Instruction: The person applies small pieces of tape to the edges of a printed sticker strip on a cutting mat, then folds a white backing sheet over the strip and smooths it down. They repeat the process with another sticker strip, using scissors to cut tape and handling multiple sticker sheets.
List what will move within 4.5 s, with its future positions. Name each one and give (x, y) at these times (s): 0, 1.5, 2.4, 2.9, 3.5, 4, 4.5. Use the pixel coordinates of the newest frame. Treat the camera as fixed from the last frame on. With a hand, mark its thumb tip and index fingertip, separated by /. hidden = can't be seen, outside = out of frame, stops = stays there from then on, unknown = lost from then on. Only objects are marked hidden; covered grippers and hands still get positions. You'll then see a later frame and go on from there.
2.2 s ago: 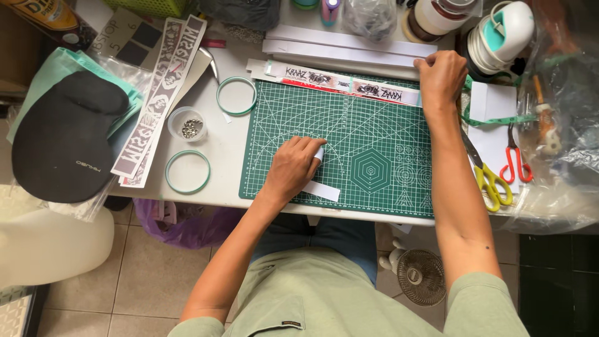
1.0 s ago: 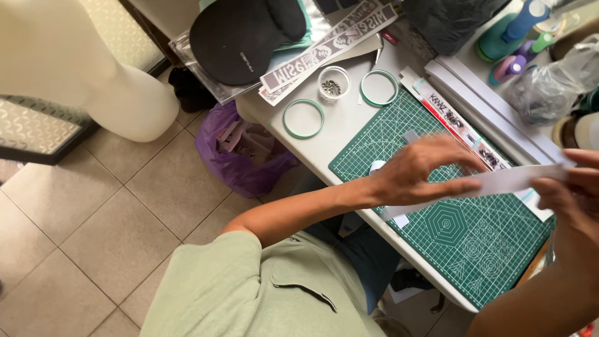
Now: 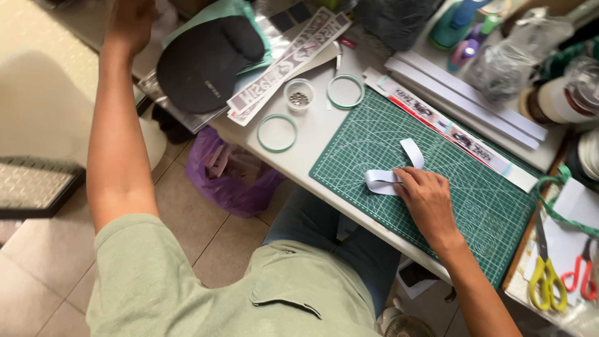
white ribbon strip: (391, 176) (445, 148) (472, 93) (476, 105) stops
grey lettered sticker strip: (281, 58) (281, 58) (281, 58) (281, 58) (315, 38) (278, 51) (287, 63)
right hand: (395, 187)/(397, 171) (528, 197)/(522, 198) (540, 124)/(560, 122) (498, 171)/(507, 161) (468, 241)/(468, 224) (469, 239)/(466, 224) (464, 239)/(462, 223)

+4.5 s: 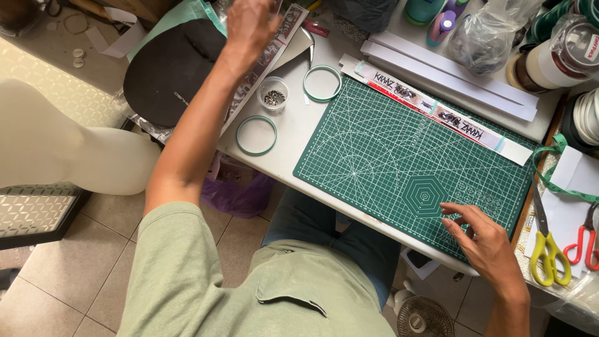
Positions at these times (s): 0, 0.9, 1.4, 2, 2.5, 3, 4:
red and grey printed sticker strip: (258, 61) (255, 64) (323, 93) (490, 163) (501, 230) (481, 249) (416, 183)
left hand: (286, 20)/(273, 6) (275, 1)/outside unknown
right hand: (444, 224)/(442, 208) (449, 229)/(448, 213) (449, 231)/(447, 215) (509, 228)/(509, 192) (588, 258)/(577, 259) outside/(592, 282) (501, 199)/(513, 191)

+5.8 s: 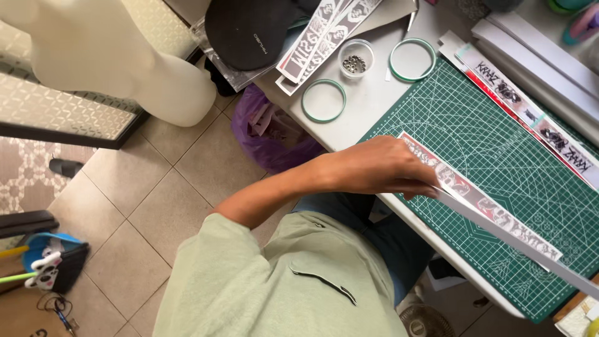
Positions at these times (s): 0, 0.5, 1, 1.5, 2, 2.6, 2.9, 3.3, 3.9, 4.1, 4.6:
white ribbon strip: (524, 247) (469, 257) (460, 236) (493, 202) (500, 187) (509, 177) (510, 177) (509, 176) (506, 176) stops
left hand: (431, 199)/(433, 190) (375, 187)/(387, 178) (380, 175)/(392, 173) (419, 143)/(418, 139) (434, 129)/(431, 126) (442, 121)/(438, 118) (445, 121)/(442, 117) (445, 120)/(442, 117) (434, 118)/(432, 115) (435, 117)/(433, 115) (436, 116)/(435, 111)

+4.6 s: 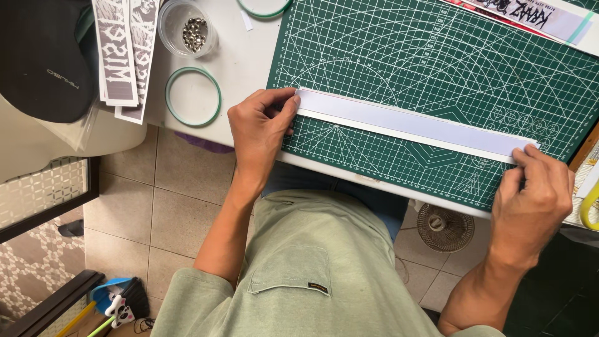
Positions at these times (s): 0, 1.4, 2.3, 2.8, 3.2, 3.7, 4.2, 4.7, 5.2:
white ribbon strip: (412, 124) (409, 125) (412, 126) (411, 133) (396, 129) (393, 127) (409, 126) (417, 126) (417, 126)
thin green tape roll: (193, 96) (193, 96) (193, 96) (193, 96) (193, 96) (193, 96) (193, 96) (193, 96) (214, 106)
left hand: (298, 96)/(296, 87) (303, 97)/(301, 88) (305, 104)/(301, 97) (334, 141)/(338, 133) (465, 231)/(469, 173) (460, 226)/(462, 165) (470, 224)/(454, 170) (413, 207)/(407, 181) (233, 152)/(223, 143)
right hand: (525, 181)/(518, 163) (532, 174)/(525, 160) (533, 179)/(528, 165) (538, 202)/(537, 191) (546, 207)/(548, 192) (543, 201)/(547, 183) (545, 213)/(553, 196) (557, 220)/(558, 200) (547, 227)/(551, 206)

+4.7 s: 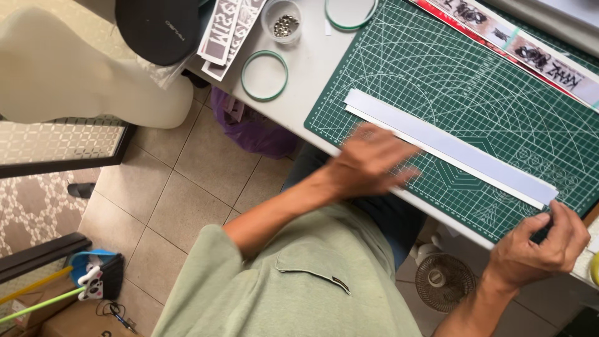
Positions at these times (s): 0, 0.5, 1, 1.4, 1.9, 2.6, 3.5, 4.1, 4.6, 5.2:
thin green tape roll: (265, 75) (257, 72) (291, 180) (273, 201) (270, 204) (264, 199) (265, 198) (262, 200) (260, 200) hidden
left hand: (415, 171)/(414, 145) (272, 89)/(266, 79) (266, 211)/(267, 204) (243, 239)/(243, 232) (239, 237)/(238, 230) (247, 194)/(254, 179) (255, 191)/(261, 188) (253, 192)/(257, 188) (258, 190)/(261, 191) (274, 196)/(275, 195)
right hand: (547, 224)/(550, 206) (536, 226)/(543, 208) (392, 206)/(393, 194) (276, 208)/(274, 195) (271, 210)/(272, 202) (273, 157)/(277, 154) (274, 146)/(279, 146) (270, 153)/(280, 142) (392, 188)/(398, 176) (442, 231)/(466, 209)

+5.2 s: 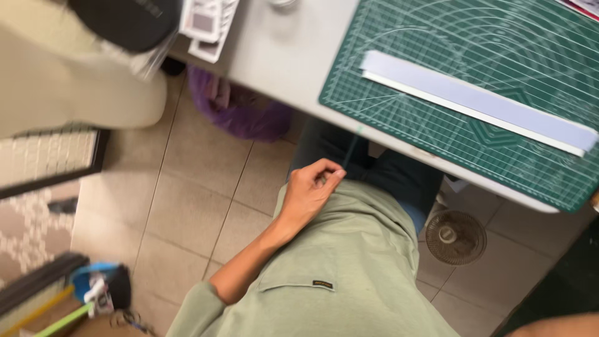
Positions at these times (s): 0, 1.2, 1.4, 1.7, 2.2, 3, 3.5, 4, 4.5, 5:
thin green tape roll: hidden hidden hidden hidden (339, 196) (351, 191) (336, 187) (336, 178) (336, 195) (340, 194)
yellow-handled scissors: hidden (403, 199) (403, 198) (403, 198) (422, 199) (382, 148) (364, 111) (356, 107) (438, 196) (414, 215)
left hand: (342, 172)/(340, 171) (342, 172)/(340, 177) (341, 172)/(339, 177) (341, 173)/(340, 179) (356, 191)/(355, 190) (358, 194)/(362, 179) (345, 183)/(349, 169) (343, 182)/(347, 167) (346, 177)/(351, 175) (350, 177)/(354, 180)
right hand: (530, 181)/(557, 153) (413, 228)/(404, 201) (412, 225)/(403, 200) (411, 223)/(403, 199) (406, 223)/(407, 189) (372, 168)/(383, 142) (361, 129)/(375, 105) (353, 127)/(372, 103) (421, 228)/(422, 187) (415, 247)/(409, 216)

